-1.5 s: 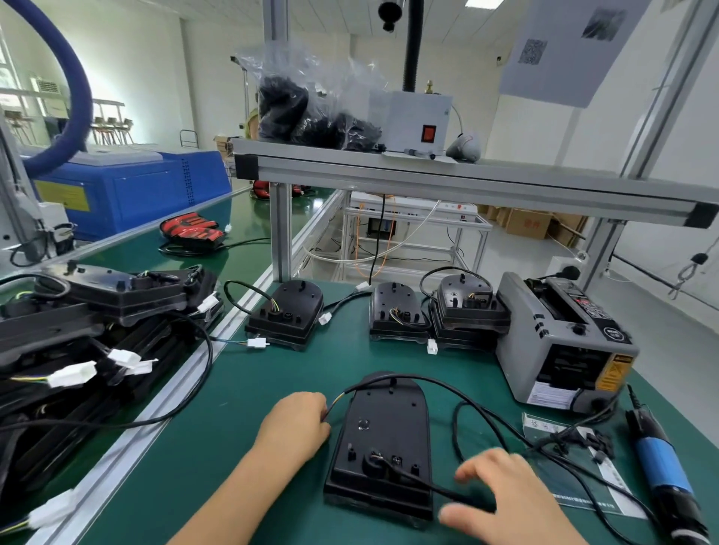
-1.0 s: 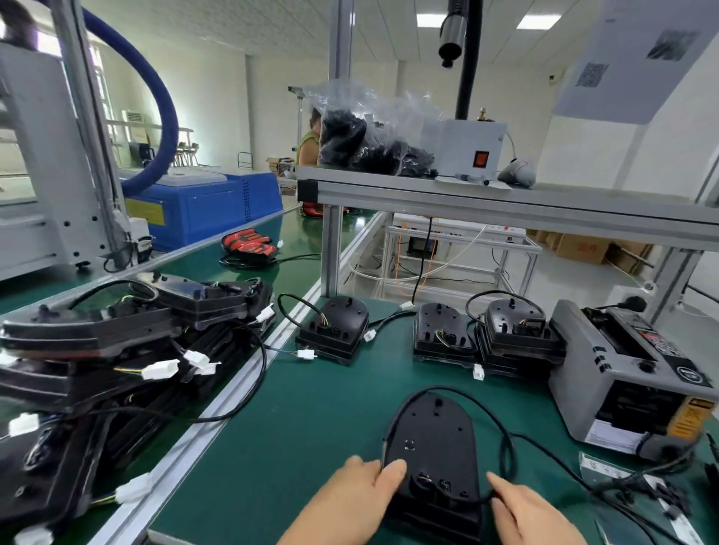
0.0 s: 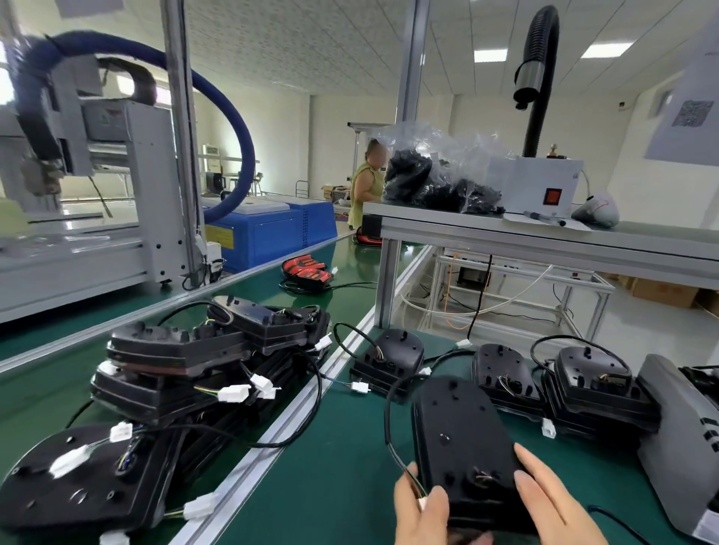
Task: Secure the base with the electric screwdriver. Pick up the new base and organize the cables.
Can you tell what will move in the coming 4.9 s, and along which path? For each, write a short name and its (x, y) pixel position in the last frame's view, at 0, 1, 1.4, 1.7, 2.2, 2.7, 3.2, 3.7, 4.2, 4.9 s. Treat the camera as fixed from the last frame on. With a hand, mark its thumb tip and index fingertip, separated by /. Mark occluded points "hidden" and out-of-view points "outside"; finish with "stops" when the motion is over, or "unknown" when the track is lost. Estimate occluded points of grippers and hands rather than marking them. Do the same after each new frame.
black plastic base with cable: (466, 449) (220, 295) (225, 297) (260, 301) stops
black plastic base with cable: (389, 362) (389, 362) (389, 362) (389, 362) (420, 399) (461, 446) (515, 509) outside outside outside
left hand: (437, 485)/(427, 456) (249, 299)/(219, 314) (246, 333)/(248, 338) (380, 377)/(377, 372) unknown
right hand: (532, 457)/(525, 429) (264, 297)/(266, 273) (280, 321)/(280, 293) (408, 417)/(401, 401) unknown

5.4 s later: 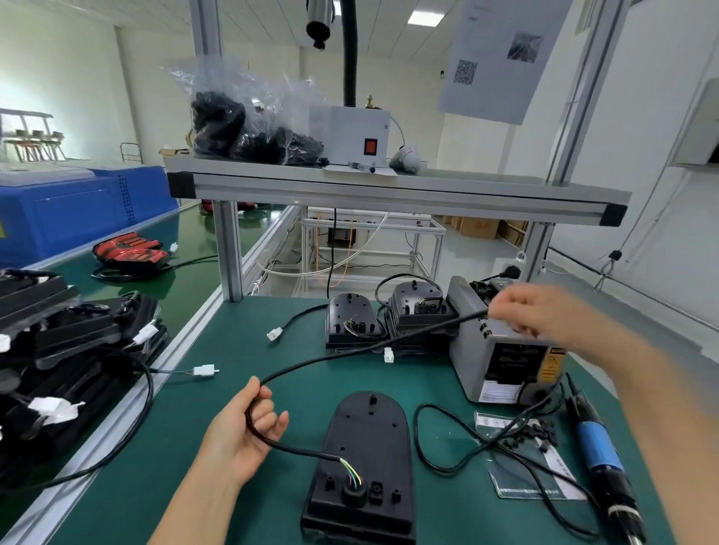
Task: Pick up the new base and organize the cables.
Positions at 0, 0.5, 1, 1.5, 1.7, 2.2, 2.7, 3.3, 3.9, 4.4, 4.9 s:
black plastic base with cable: (363, 467) (361, 467) (360, 465) (356, 471) (356, 474) (365, 470) (366, 469) (355, 457) (350, 456) (348, 458) (353, 453)
left hand: (260, 377)/(266, 393) (289, 381)/(289, 400) (313, 392)/(330, 405) (325, 420)/(345, 421) (340, 422)/(358, 428) (389, 451)/(413, 422) (354, 516)/(372, 446) (367, 485)/(377, 462) (356, 489)/(359, 473) (353, 486)/(355, 485) (358, 477)/(365, 483)
right hand: (482, 313)/(491, 322) (514, 212)/(514, 219) (601, 147)/(598, 165) (602, 155)/(580, 173) (490, 232)/(487, 233) (416, 420)/(402, 396) (406, 514)/(400, 506) (412, 515)/(407, 513) (383, 488)/(378, 485) (380, 491)/(373, 484) (374, 485)/(375, 473)

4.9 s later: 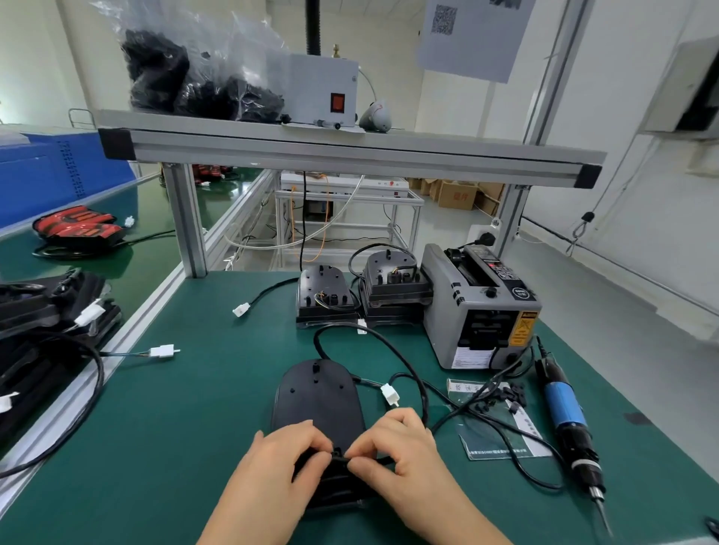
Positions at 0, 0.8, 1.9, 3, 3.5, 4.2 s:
small black cable clip: hidden hidden hidden (376, 445) (358, 451) (360, 449)
left hand: (328, 453)/(334, 459) (332, 466)/(338, 473) (333, 459)/(341, 447) (339, 447)/(333, 456) (349, 449)/(354, 459) (353, 451)/(358, 458)
right hand: (345, 460)/(345, 448) (493, 409)/(486, 415) (509, 399)/(486, 390) (364, 464)/(375, 454) (347, 465)/(357, 456) (353, 464)/(357, 462)

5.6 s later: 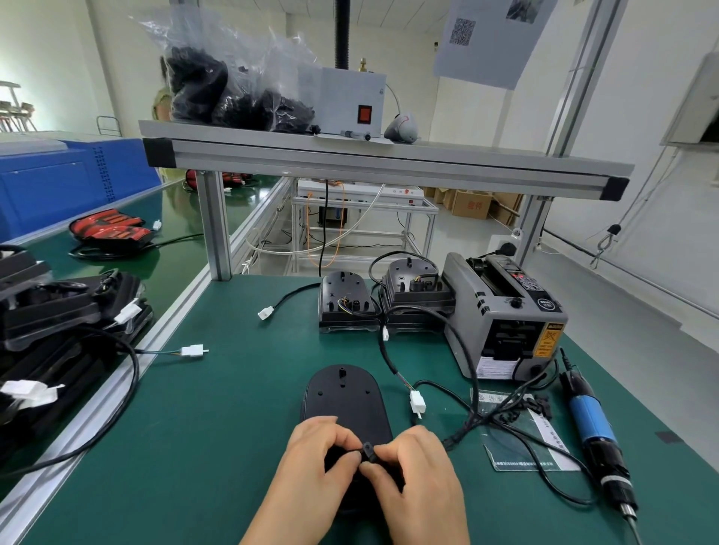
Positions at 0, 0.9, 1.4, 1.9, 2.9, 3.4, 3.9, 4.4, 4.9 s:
left hand: (354, 449)/(363, 450) (376, 451)/(374, 465) (375, 448)/(369, 467) (376, 448)/(368, 467) (372, 448)/(370, 470) (372, 449)/(372, 474) (375, 451)/(372, 467) (369, 454)/(371, 465) (368, 453)/(371, 461)
right hand: (362, 471)/(378, 463) (363, 471)/(369, 463) (525, 408)/(519, 415) (500, 407)/(508, 417) (418, 468)/(419, 452) (380, 452)/(375, 453) (377, 453)/(372, 454) (377, 453)/(376, 452) (378, 455)/(378, 460)

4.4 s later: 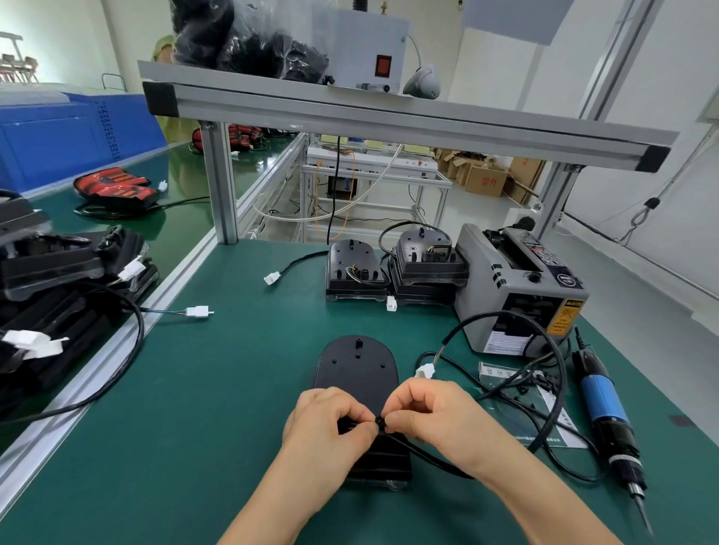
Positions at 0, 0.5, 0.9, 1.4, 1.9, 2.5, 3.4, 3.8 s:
left hand: (374, 420)/(376, 432) (373, 420)/(376, 428) (374, 424)/(379, 434) (371, 422)/(375, 433) (372, 426)/(374, 424) (378, 430)/(375, 430) (365, 439)/(366, 439) (366, 439)/(363, 444)
right hand: (382, 420)/(382, 419) (383, 422)/(384, 427) (374, 418)/(378, 423) (373, 417)/(377, 422) (372, 414)/(382, 422) (378, 422)/(380, 428) (372, 425)/(381, 428) (367, 427)/(377, 426)

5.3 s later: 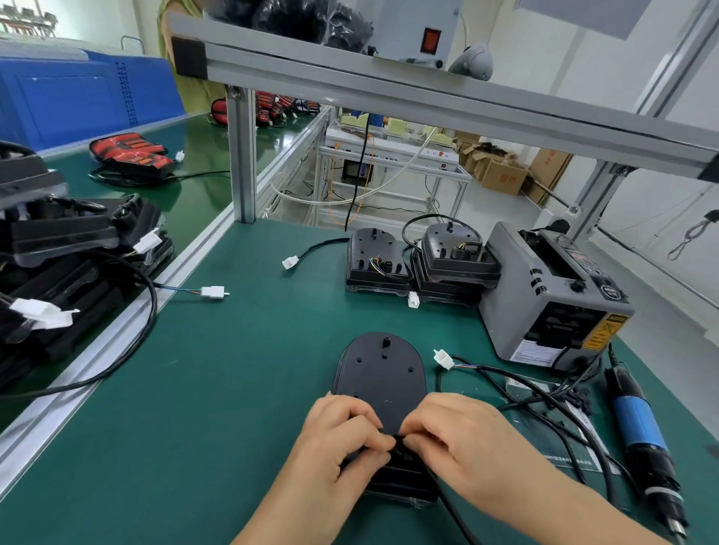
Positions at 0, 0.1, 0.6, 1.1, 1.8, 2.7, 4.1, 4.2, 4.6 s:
right hand: (402, 435)/(395, 432) (405, 432)/(396, 430) (409, 437)/(404, 438) (411, 436)/(407, 440) (406, 435)/(404, 439) (395, 434)/(398, 435) (401, 439)/(407, 443) (399, 437)/(405, 440) (397, 434)/(397, 433)

